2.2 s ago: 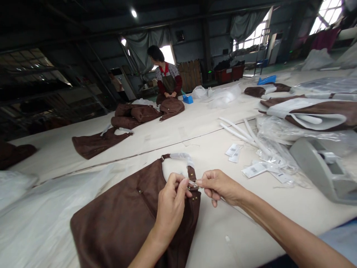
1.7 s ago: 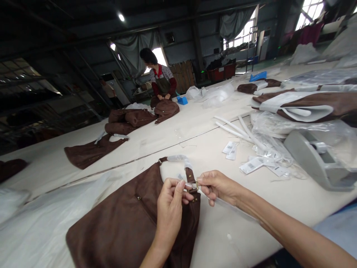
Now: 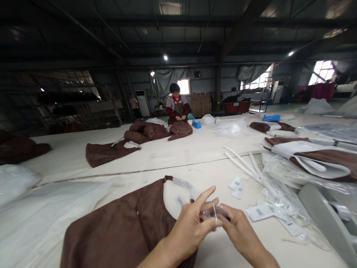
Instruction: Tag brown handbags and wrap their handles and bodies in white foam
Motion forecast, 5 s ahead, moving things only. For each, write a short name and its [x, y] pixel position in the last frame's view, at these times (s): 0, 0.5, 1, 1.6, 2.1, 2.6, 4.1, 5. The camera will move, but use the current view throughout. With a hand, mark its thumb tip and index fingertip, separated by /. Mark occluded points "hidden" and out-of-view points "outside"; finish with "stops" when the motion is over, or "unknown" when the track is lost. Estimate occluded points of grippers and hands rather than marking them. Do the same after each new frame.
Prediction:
brown handbag: [126, 231] [123, 238] [125, 250] [132, 242] [130, 248] [134, 263] [139, 249] [136, 232]
white hang tag in clear sleeve: [215, 212] [218, 211] [222, 218] [209, 218] [215, 214] [220, 211] [235, 191] [220, 226]
left hand: [217, 224]/[214, 188] [215, 219]/[222, 199] [213, 221]/[222, 193] [207, 214]/[204, 192] [220, 196]/[227, 177] [220, 200]/[217, 185] outside [196, 203]/[191, 206]
right hand: [214, 213]/[214, 224] [213, 219]/[216, 227] [221, 211]/[212, 215] [227, 219]/[225, 216] [209, 252]/[207, 246] unknown

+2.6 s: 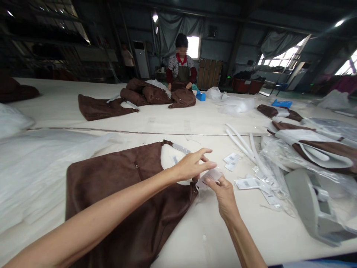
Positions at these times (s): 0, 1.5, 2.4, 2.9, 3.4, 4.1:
brown handbag: [128, 205] [134, 195] [131, 182] [142, 170] [162, 161] [163, 157]
white hang tag in clear sleeve: [211, 177] [227, 164] [205, 192] stops
left hand: [216, 168]/[214, 155] [166, 219]/[167, 222] [190, 168]/[185, 169] [197, 166]/[194, 170] [200, 166]/[194, 170] [199, 170]/[197, 181]

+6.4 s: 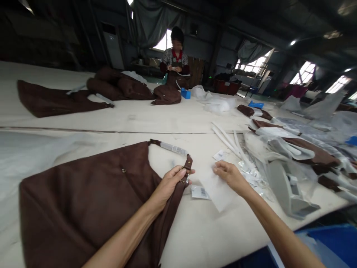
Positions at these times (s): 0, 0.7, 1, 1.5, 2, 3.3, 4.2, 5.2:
brown handbag: [100, 208] [100, 214] [104, 220] [110, 222] [113, 220] [115, 198] [117, 199] [111, 211]
small white foam sheet: [216, 186] [208, 189] [210, 172] [195, 178] [195, 171] [189, 168] [190, 169] [192, 175]
left hand: [187, 170]/[189, 173] [191, 173]/[190, 177] [192, 172]/[192, 175] [192, 176]/[181, 163] [194, 167]/[188, 166] [192, 166]/[188, 170] [193, 168]/[193, 175] [194, 167]/[192, 178]
right hand: [213, 170]/[215, 171] [215, 190]/[210, 179] [209, 171]/[210, 169] [199, 177]/[196, 171] [199, 176]/[198, 170] [195, 170]/[190, 173] [195, 169]/[191, 177] [196, 169]/[197, 177]

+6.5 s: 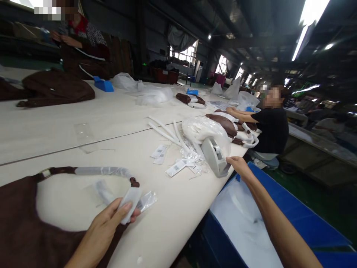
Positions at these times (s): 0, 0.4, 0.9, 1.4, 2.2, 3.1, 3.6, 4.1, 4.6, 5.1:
brown handbag: [28, 234] [30, 236] [33, 242] hidden hidden outside outside outside outside outside
small white foam sheet: [130, 204] [128, 203] [124, 205] [137, 204] [137, 208] [139, 215] [139, 203] [150, 204] [161, 205] [161, 205]
piece of clear tape: hidden [227, 160] [230, 177] [147, 206] [130, 210] [124, 211] [124, 209] hidden hidden hidden
left hand: [135, 202]/[135, 211] [133, 202]/[134, 214] [131, 202]/[132, 210] [129, 207]/[132, 213] [122, 210]/[130, 214] [117, 210]/[131, 199] [118, 212]/[129, 193] [34, 198]/[49, 188] [52, 181]/[44, 182] outside
right hand: [226, 157]/[230, 162] [226, 157]/[229, 161] [232, 172]/[232, 178] [151, 206]/[156, 211] [130, 209]/[138, 215] [114, 210]/[117, 215] [123, 207]/[121, 217] unknown

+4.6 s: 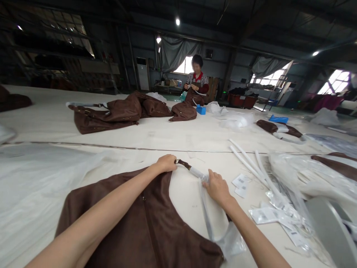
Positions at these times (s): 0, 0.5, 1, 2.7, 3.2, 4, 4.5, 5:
brown handbag: [137, 227] [130, 242] outside hidden hidden [191, 242] outside outside
small white foam sheet: hidden hidden hidden hidden hidden [318, 204] [208, 234] [195, 214]
left hand: [180, 166]/[177, 165] [181, 181]/[171, 183] [196, 199]/[182, 199] unknown
right hand: [206, 182]/[208, 174] [214, 173]/[209, 168] [217, 176]/[210, 172] [288, 161]/[289, 156] unknown

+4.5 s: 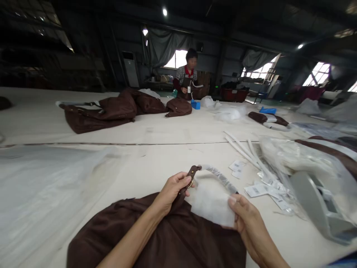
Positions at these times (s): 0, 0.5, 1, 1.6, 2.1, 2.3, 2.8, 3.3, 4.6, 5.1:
brown handbag: [159, 238] [161, 233] [163, 236] [164, 240] [161, 247] [160, 244] [158, 248] [163, 242] hidden hidden
small white foam sheet: [212, 205] [200, 191] [197, 188] [200, 189] [196, 186] [197, 186] [197, 187] [201, 195] hidden hidden
left hand: [194, 177]/[192, 182] [197, 181]/[192, 182] [192, 174]/[193, 182] [201, 188]/[198, 189] [204, 189]/[206, 192] [199, 188]/[204, 184] [201, 193]/[200, 189] [196, 194]/[198, 195] unknown
right hand: [232, 197]/[232, 201] [206, 183]/[203, 180] [210, 185]/[207, 181] [209, 202]/[210, 188] [200, 188]/[201, 189] [200, 186]/[199, 186] [201, 191]/[198, 184] [204, 191]/[201, 197] [350, 205]/[352, 213] outside

